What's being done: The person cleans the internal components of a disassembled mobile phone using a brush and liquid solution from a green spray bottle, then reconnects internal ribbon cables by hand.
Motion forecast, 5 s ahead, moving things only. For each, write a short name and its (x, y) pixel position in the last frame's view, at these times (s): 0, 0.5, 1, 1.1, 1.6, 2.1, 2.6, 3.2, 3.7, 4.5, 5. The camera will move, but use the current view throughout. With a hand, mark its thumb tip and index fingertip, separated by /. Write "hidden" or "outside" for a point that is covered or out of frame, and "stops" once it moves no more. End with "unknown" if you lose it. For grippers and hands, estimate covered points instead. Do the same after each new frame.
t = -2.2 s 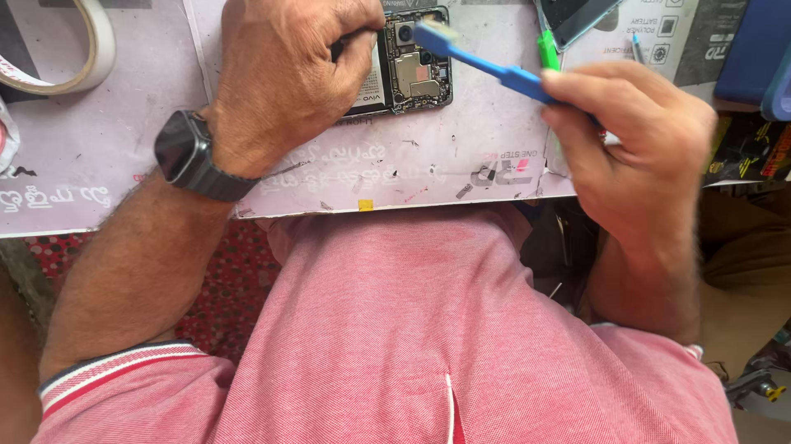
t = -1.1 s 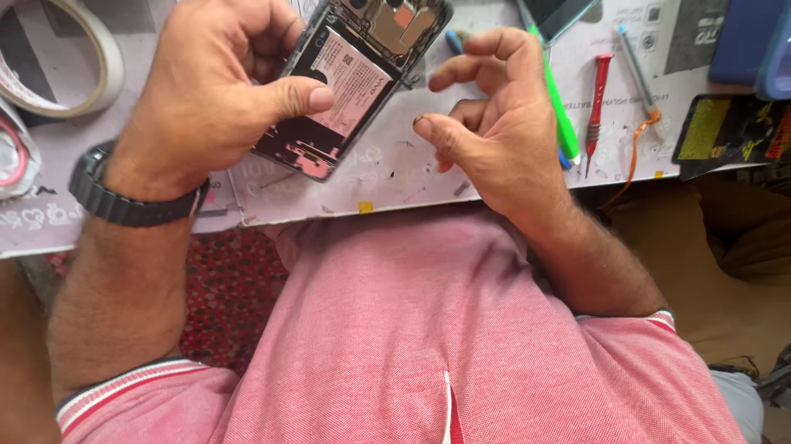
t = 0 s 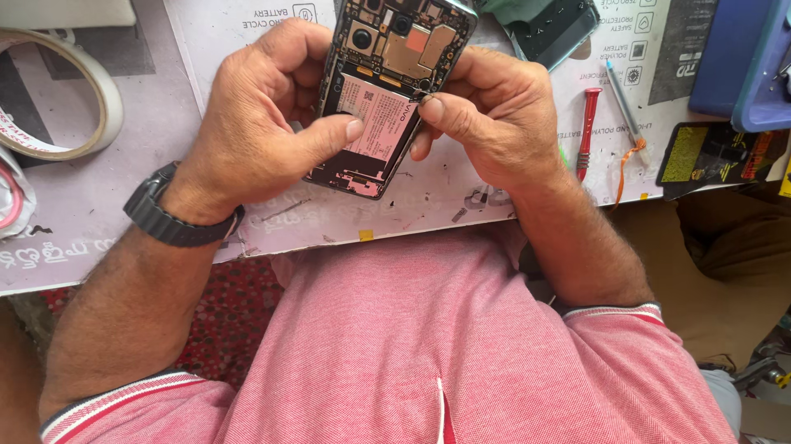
opened smartphone with exposed battery: (387, 94) (374, 102) (367, 105) (366, 104) (360, 109) (376, 111) (374, 111) (370, 111) stops
left hand: (359, 126)/(354, 69) (371, 114)/(351, 67) (364, 105)/(348, 47) (365, 106)/(349, 39) (365, 103)/(357, 45) (369, 115)/(340, 58) (360, 115)/(335, 66) (353, 114)/(328, 58) (350, 106)/(324, 53) (359, 110)/(326, 58) (359, 111)/(327, 55)
right hand: (430, 103)/(411, 77) (411, 109)/(401, 80) (421, 123)/(400, 87) (420, 123)/(399, 85) (410, 125)/(393, 78) (408, 116)/(412, 95) (400, 128)/(406, 93) (386, 114)/(396, 75) (386, 119)/(386, 73) (382, 109)/(387, 78) (382, 108)/(385, 77)

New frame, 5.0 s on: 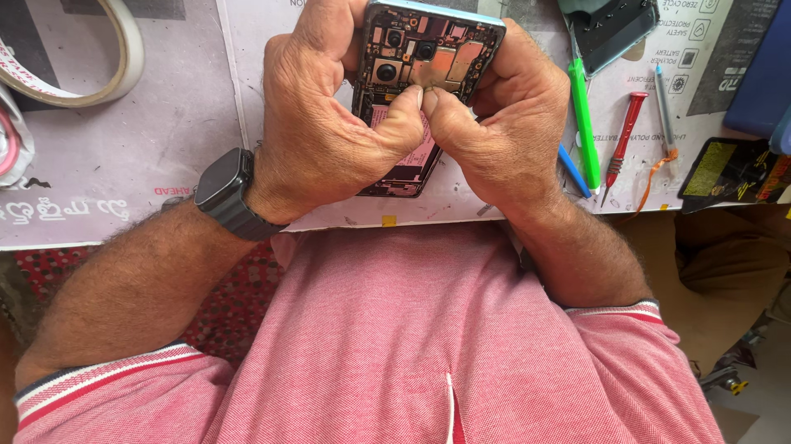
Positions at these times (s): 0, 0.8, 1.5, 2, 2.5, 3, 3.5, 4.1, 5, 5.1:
left hand: (412, 95)/(391, 27) (408, 93)/(387, 31) (407, 93)/(385, 34) (416, 98)/(378, 13) (419, 102)/(380, 20) (419, 103)/(376, 31) (417, 101)/(375, 27) (399, 95)/outside (409, 94)/(382, 24) (410, 95)/(383, 29)
right hand: (431, 92)/(440, 58) (470, 128)/(447, 65) (443, 105)/(445, 70) (441, 106)/(447, 65) (448, 120)/(446, 70) (439, 107)/(445, 73) (437, 107)/(441, 76) (448, 97)/(450, 50) (430, 93)/(431, 64) (429, 93)/(431, 69)

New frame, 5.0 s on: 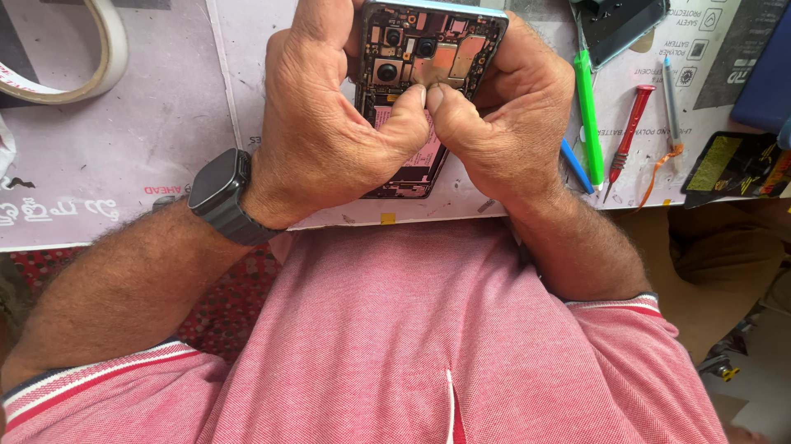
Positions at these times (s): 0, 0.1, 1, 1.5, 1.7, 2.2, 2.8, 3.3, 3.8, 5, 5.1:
opened smartphone with exposed battery: (417, 94) (418, 94) (424, 94) (435, 86) (433, 85) (435, 85) (430, 87) (432, 90) stops
left hand: (417, 89)/(391, 14) (418, 90)/(392, 19) (410, 92)/(396, 9) (403, 100)/(401, 1) (401, 98)/outside (405, 90)/outside (399, 81)/outside (394, 83)/outside (399, 79)/outside (396, 82)/outside (396, 81)/outside
right hand: (438, 87)/(440, 57) (436, 87)/(440, 61) (443, 89)/(446, 54) (428, 85)/(460, 26) (428, 78)/(457, 19) (432, 80)/(459, 24) (429, 74)/(452, 31) (431, 75)/(453, 30) (428, 79)/(449, 23) (431, 81)/(455, 17) (431, 81)/(456, 16)

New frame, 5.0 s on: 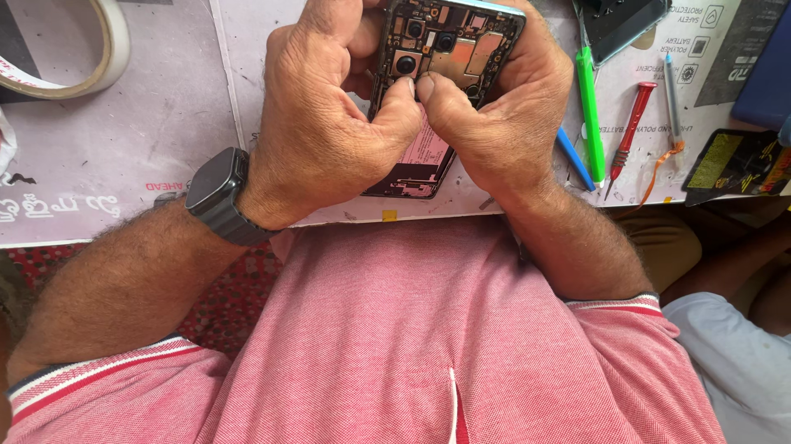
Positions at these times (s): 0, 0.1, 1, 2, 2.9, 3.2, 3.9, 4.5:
left hand: (396, 81)/outside (396, 80)/outside (392, 84)/outside (395, 78)/outside (393, 84)/(417, 6) (386, 80)/(413, 7) (401, 73)/outside (403, 75)/(403, 11)
right hand: (431, 79)/(455, 16) (431, 79)/(456, 14) (440, 70)/(464, 12) (425, 72)/(467, 13) (423, 76)/(466, 23) (423, 76)/(466, 26) (426, 80)/(472, 11) (422, 88)/(466, 41)

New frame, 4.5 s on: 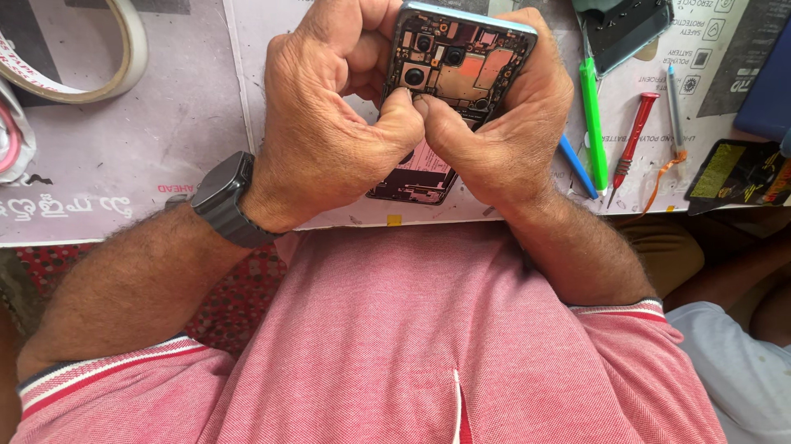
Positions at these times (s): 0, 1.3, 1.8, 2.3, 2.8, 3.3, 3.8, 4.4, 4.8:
opened smartphone with exposed battery: (441, 105) (430, 96) (429, 99) (439, 95) (439, 93) (443, 85) (438, 62) (451, 94) (443, 87)
left hand: (410, 85)/(412, 24) (414, 78)/(403, 20) (414, 84)/(407, 13) (419, 80)/(418, 24) (415, 86)/(428, 22) (387, 89)/(429, 25) (397, 52)/(389, 39) (435, 105)/outside (437, 125)/outside
right hand: (428, 98)/(472, 53) (444, 88)/(460, 33) (453, 87)/(464, 48) (443, 91)/(466, 40) (471, 99)/(474, 47) (487, 88)/(486, 31) (416, 170)/(508, 4) (472, 208)/(436, 33) (454, 215)/(431, 20)

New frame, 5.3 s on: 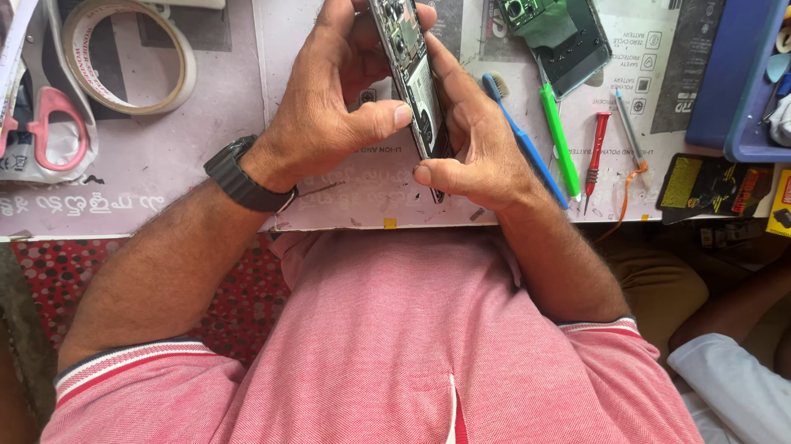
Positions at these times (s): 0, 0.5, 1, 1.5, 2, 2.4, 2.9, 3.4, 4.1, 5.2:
opened smartphone with exposed battery: (414, 80) (409, 83) (419, 73) (395, 66) (391, 72) (393, 72) (392, 71) (393, 71) (388, 72) (416, 92)
left hand: (404, 114)/(395, 6) (399, 115)/(391, 1) (388, 101)/(409, 17) (387, 84)/(396, 37) (393, 84)/(393, 48) (395, 84)/(395, 47) (395, 85)/(395, 45) (396, 86)/(403, 40) (391, 86)/(398, 29) (392, 131)/(403, 3)
right hand: (416, 176)/(424, 40) (407, 176)/(425, 39) (392, 174)/(454, 29) (393, 150)/(454, 36) (396, 147)/(455, 44) (398, 146)/(457, 45) (399, 144)/(457, 46) (400, 145)/(453, 41) (408, 137)/(443, 40) (447, 122)/(423, 30)

